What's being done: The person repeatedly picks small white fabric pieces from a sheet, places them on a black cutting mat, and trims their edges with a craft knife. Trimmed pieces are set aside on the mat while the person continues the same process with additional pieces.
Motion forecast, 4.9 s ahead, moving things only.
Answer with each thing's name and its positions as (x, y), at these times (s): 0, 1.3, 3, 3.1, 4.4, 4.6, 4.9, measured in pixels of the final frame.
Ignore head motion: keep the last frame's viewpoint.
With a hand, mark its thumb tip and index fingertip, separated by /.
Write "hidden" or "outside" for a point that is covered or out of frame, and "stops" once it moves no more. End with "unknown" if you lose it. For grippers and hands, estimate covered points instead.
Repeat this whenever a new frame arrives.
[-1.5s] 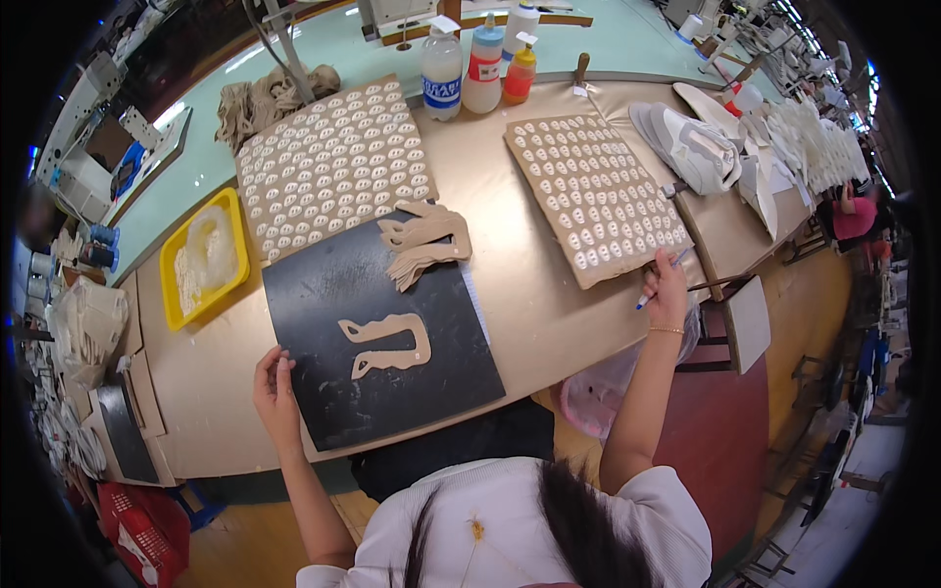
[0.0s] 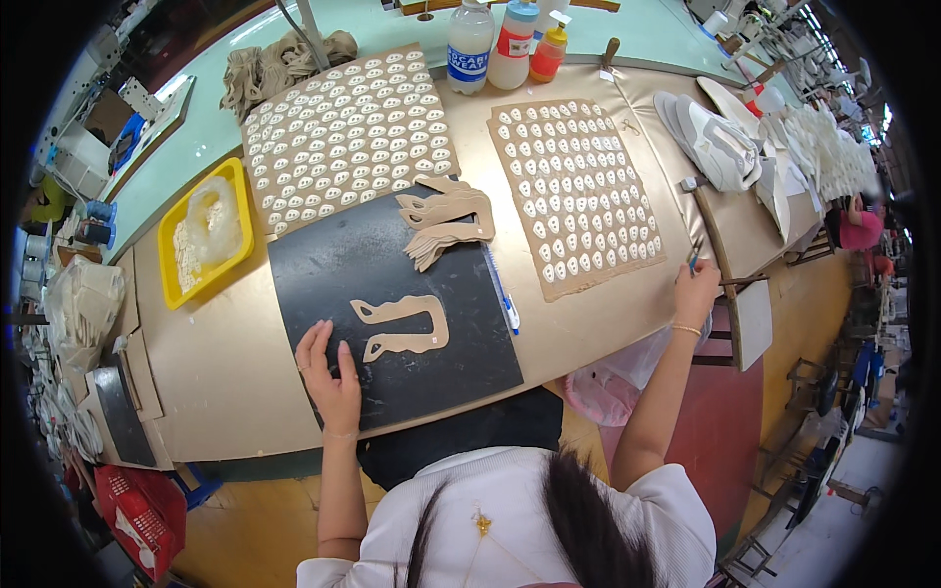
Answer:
black and green thread snips: (694, 256) (564, 273) (564, 278) (563, 278) (396, 291) (392, 300) (405, 327)
small white oval piece: (548, 273) (553, 275) (560, 276) (560, 276) (403, 289) (396, 299) (393, 325)
left hand: (341, 347)/(330, 324) (562, 353)/(568, 319) (566, 352)/(569, 324) (565, 353)/(569, 325) (499, 381)/(502, 363) (374, 368)/(367, 357) (390, 360)/(371, 346)
right hand: (681, 264)/(692, 257) (571, 280)/(565, 268) (571, 288)/(568, 275) (571, 286)/(570, 277) (426, 283)/(401, 278) (409, 305)/(395, 296) (399, 338)/(396, 323)

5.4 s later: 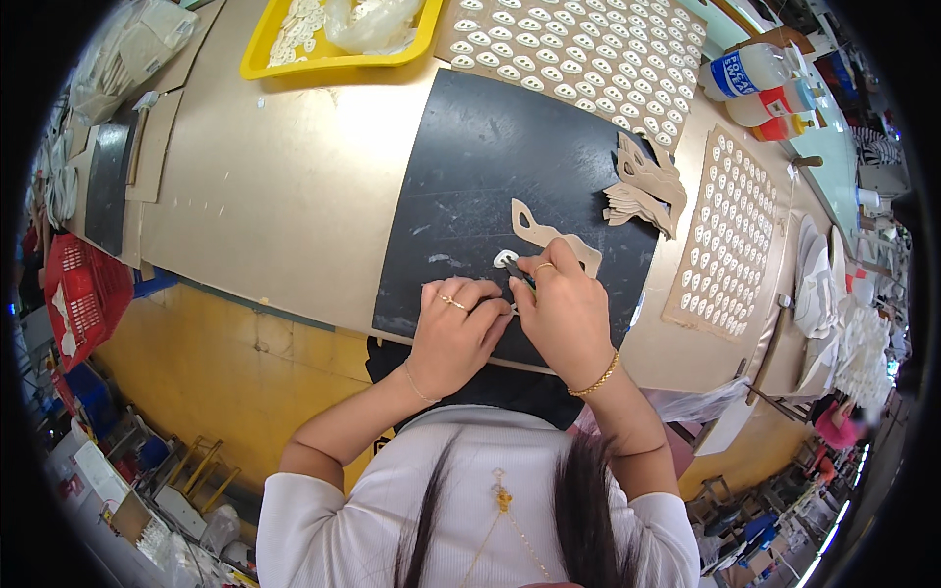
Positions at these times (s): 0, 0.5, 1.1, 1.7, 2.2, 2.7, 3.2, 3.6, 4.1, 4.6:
black and green thread snips: (522, 273) (519, 277) (559, 294) (546, 251) stops
beige U-shaped fabric piece: (551, 257) (552, 259) (547, 261) (535, 254) stops
left hand: (502, 319)/(501, 308) (501, 314)/(500, 302) (501, 310)/(498, 301) (488, 286)/(485, 242) (484, 287)/(480, 235) (484, 285)/(482, 235) (493, 284)/(491, 237) (496, 284)/(497, 247) (496, 295)/(512, 273) (495, 298)/(511, 275)
right hand: (515, 283)/(524, 266) (517, 291)/(528, 271) (529, 306)/(540, 278) (520, 262)/(538, 253) (518, 265)/(534, 257) (519, 264)/(535, 254) (525, 262)/(540, 253) stops

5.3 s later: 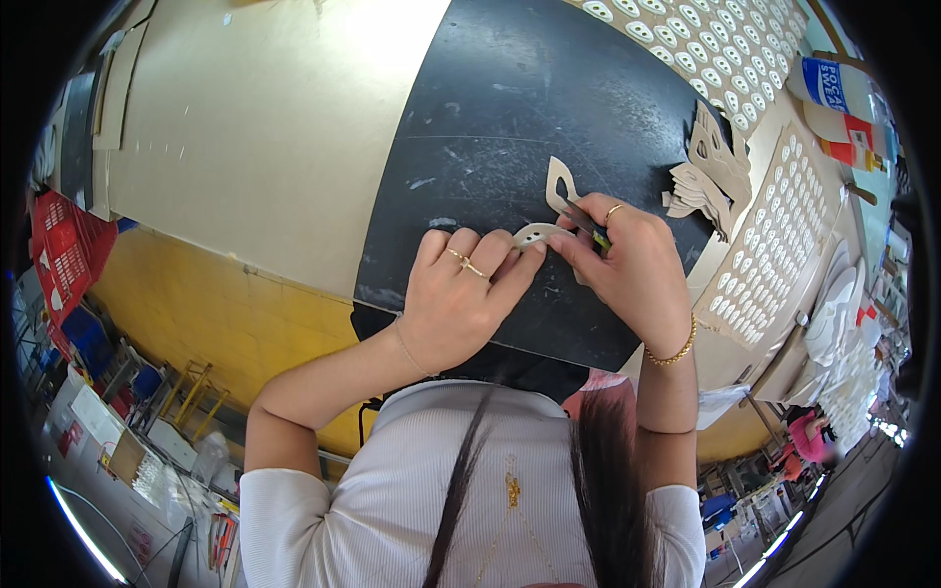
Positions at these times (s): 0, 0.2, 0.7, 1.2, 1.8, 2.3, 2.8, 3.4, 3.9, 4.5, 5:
black and green thread snips: (588, 226) (588, 227) (583, 215) (579, 208) (579, 209) (574, 210) (565, 208) (585, 261) (553, 278) (623, 304) (669, 286)
beige U-shaped fabric piece: (566, 219) (565, 219) (565, 218) (563, 219) (573, 210) (572, 210) (571, 210) (584, 211) (585, 215) (596, 223) (603, 232)
left hand: (511, 265)/(533, 243) (511, 265)/(533, 244) (508, 268)/(534, 245) (500, 278)/(529, 247) (490, 276)/(521, 247) (483, 277)/(520, 246) (488, 276)/(519, 240) (489, 269)/(525, 231) (480, 265)/(520, 236) (490, 250)/(521, 208) (499, 264)/(527, 212)
right hand: (558, 235)/(576, 219) (558, 236)/(577, 220) (557, 229)/(577, 221) (556, 228)/(579, 220) (553, 226)/(574, 203) (545, 224)/(566, 201) (542, 225)/(564, 200) (571, 252)/(567, 220) (570, 266)/(544, 227) (619, 295)/(618, 248) (646, 281)/(672, 275)

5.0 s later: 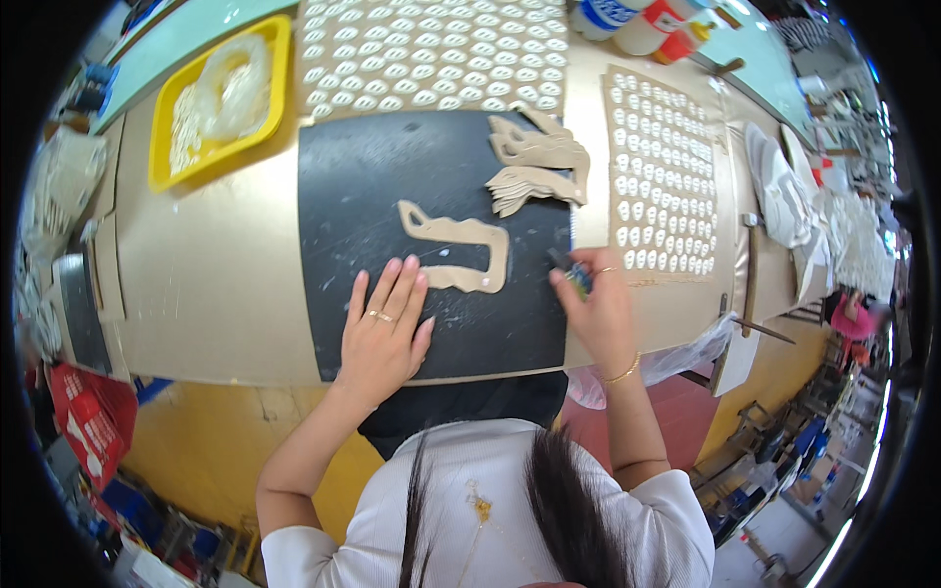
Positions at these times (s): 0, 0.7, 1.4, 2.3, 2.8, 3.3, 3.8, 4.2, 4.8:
black and green thread snips: (572, 270) (553, 279) (582, 122) (573, 90) (562, 85) (486, 62) (394, 48) (340, 70) (335, 91)
stack of beige fabric cutouts: (538, 162) (538, 162) (542, 164) (551, 176) (557, 176) (547, 175) stops
left hand: (424, 322)/(420, 274) (400, 188)/(397, 155) (521, 206)/(524, 154) (547, 196)/(543, 148) (569, 210)/(565, 158) (527, 169)/(516, 125) (315, 146)/(308, 123) (336, 151)/(322, 129) (344, 148)/(319, 120)
right hand: (549, 277)/(570, 260) (537, 284)/(552, 267) (553, 123)/(565, 111) (578, 101)/(582, 90) (577, 90)/(572, 85) (582, 88)/(576, 84) (399, 59)/(399, 44) (353, 70)/(351, 64) (352, 84)/(351, 86)

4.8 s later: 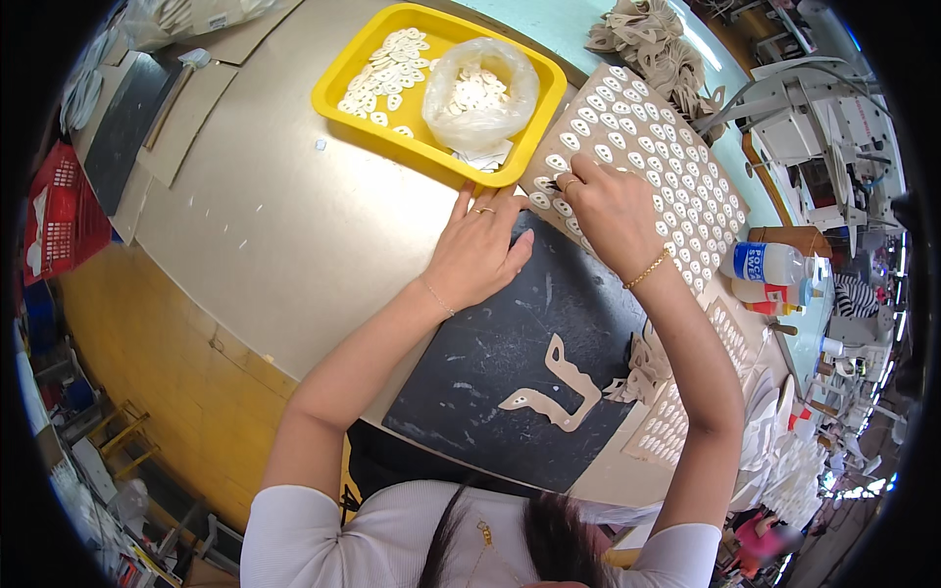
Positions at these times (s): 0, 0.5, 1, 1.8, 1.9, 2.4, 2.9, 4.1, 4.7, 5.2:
black and green thread snips: (556, 185) (552, 186) (554, 185) (581, 199) (585, 201) (603, 211) (536, 371) hidden (586, 386) (562, 379)
beige U-shaped fabric piece: (559, 391) (559, 391) (559, 391) (559, 391) (559, 391) (559, 391) (544, 376) (545, 381) (559, 391) (547, 389)
small white oval piece: (545, 184) (545, 184) (542, 183) (540, 183) (540, 181) (563, 207) (522, 348) (513, 349) (516, 353) (522, 360)
left hand: (526, 237)/(521, 194) (527, 236)/(522, 191) (530, 235)/(520, 187) (533, 238)/(523, 199) (535, 239)/(523, 199) (526, 239)/(519, 194) (498, 343)/(507, 325) (491, 359)/(495, 335) (497, 364)/(509, 340) (494, 366)/(505, 336)
right hand: (574, 194)/(572, 194) (568, 191)/(567, 190) (571, 190)/(565, 184) (563, 194)/(562, 190) (560, 190)/(561, 186) (582, 219)/(590, 204) (526, 372)/(539, 362) (543, 366)/(561, 348) (565, 378)/(575, 368) (542, 382)/(541, 367)

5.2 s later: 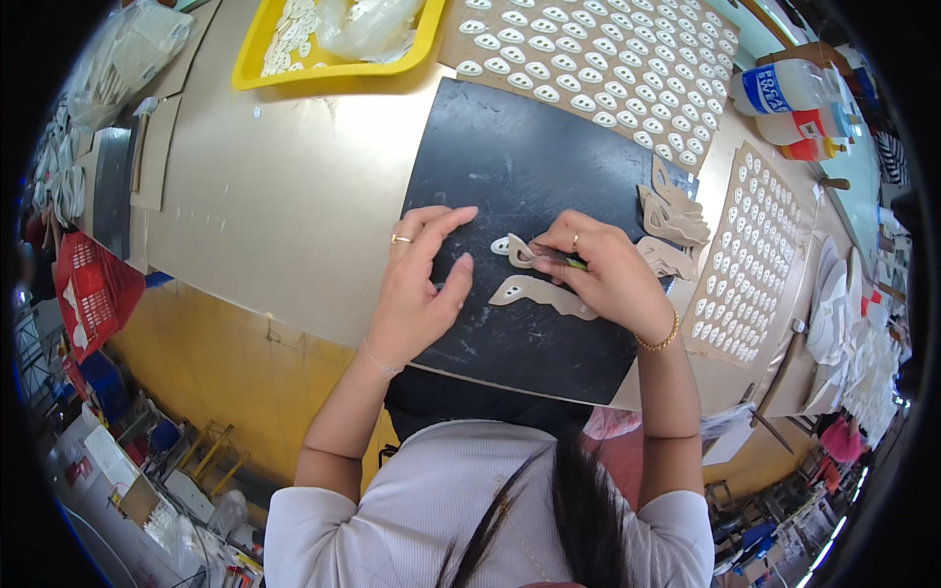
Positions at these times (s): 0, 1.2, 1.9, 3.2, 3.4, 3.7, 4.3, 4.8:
black and green thread snips: (560, 259) (529, 219) (521, 223) (534, 242) stops
left hand: (470, 259)/(474, 222) (480, 265)/(472, 261) (479, 267)/(469, 263) (481, 271)/(495, 256) (478, 278)/(491, 258) (480, 298)/(502, 262) (479, 296)/(500, 261) (486, 284)/(496, 265)
right hand: (536, 267)/(532, 250) (524, 235)/(528, 219) (523, 235)/(524, 217) (531, 255)/(542, 239) stops

